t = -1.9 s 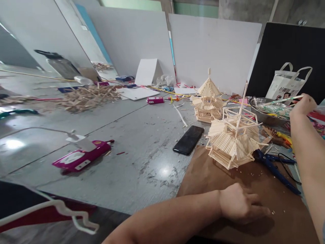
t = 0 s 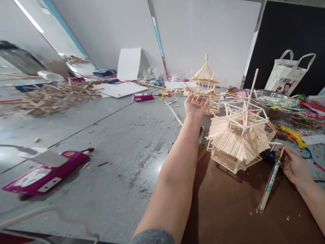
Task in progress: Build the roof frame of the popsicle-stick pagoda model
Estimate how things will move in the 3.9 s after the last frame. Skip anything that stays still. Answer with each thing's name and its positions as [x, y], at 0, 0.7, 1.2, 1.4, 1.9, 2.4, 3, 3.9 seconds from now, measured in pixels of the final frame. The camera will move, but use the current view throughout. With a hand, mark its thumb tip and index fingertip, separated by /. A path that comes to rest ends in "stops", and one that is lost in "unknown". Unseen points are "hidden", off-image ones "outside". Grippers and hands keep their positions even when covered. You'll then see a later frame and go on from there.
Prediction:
finished wooden stick pagoda with pointed roof: [205, 86] [203, 90] [200, 91] [197, 93] [197, 89] [195, 89] [198, 95] [201, 93]
left hand: [193, 95]/[197, 95] [185, 82]/[198, 80] [189, 81]/[200, 75] [190, 80]/[202, 74] [187, 85]/[196, 81] [183, 86]/[192, 80] [177, 76]/[192, 73] [180, 77]/[194, 79]

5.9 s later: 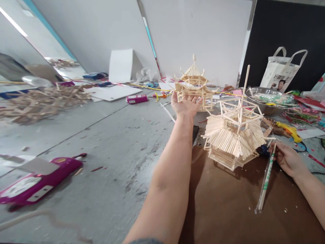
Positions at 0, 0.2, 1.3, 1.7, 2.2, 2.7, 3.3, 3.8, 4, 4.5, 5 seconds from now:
finished wooden stick pagoda with pointed roof: [194, 87] [194, 87] [198, 86] [199, 91] [200, 94] stops
clear and green plastic chopstick packet: [267, 179] [267, 179] [267, 178] [266, 178] [268, 178] [294, 175] [278, 164] [284, 162] [283, 161] [282, 161] [280, 160]
left hand: [174, 92]/[187, 90] [172, 90]/[186, 89] [175, 92]/[190, 91] [179, 100]/[192, 101] [182, 107]/[182, 105] [287, 188]/[285, 166] [279, 176]/[268, 180] [278, 176]/[270, 179] [278, 172]/[270, 178] [280, 172]/[272, 176] [271, 169]/[268, 173]
right hand: [276, 143]/[271, 146] [275, 143]/[271, 145] [275, 143]/[271, 145] [275, 143]/[271, 144] [278, 142]/[273, 144] [299, 147]/[288, 148] [271, 162]/[263, 164] [292, 141]/[282, 144] [294, 139]/[284, 142] [293, 138]/[285, 141] [291, 138]/[283, 139]

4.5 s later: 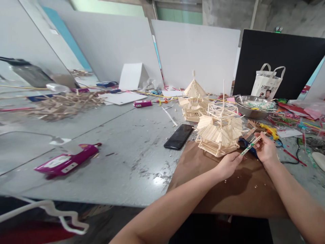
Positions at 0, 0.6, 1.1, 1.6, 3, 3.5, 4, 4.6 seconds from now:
clear and green plastic chopstick packet: [249, 147] [249, 147] [246, 153] [259, 158] [259, 181] stops
wooden chopstick: hidden hidden [292, 134] [272, 106] [218, 93] [205, 82] [217, 93] [221, 105]
wooden chopstick: hidden hidden [292, 136] [274, 106] hidden hidden hidden hidden
left hand: [245, 154]/[245, 162] [243, 155]/[244, 161] [242, 159]/[242, 167] [251, 160]/[257, 158] [218, 108]/[215, 116] [212, 99]/[213, 104] [217, 104]/[221, 103] [220, 116]/[223, 104]
right hand: [261, 132]/[257, 135] [260, 132]/[255, 134] [313, 128]/[303, 131] [268, 126]/[268, 114] [248, 122]/[245, 121] unknown

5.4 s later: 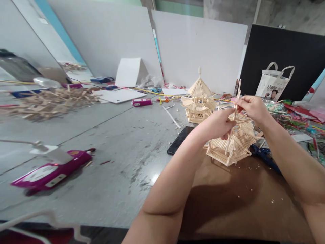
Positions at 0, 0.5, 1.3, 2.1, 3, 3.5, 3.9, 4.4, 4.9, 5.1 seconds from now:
left hand: [234, 124]/[239, 115] [233, 124]/[236, 125] [233, 123]/[233, 125] stops

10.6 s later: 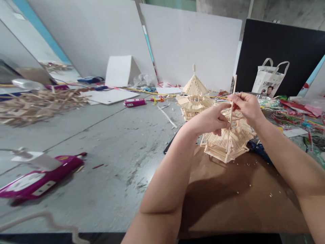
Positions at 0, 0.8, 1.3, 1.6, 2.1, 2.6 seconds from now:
right hand: [228, 96]/[232, 103] [228, 95]/[231, 103] [228, 95]/[232, 103] [228, 95]/[232, 103] [248, 100]/[247, 108] [231, 131]/[230, 133]

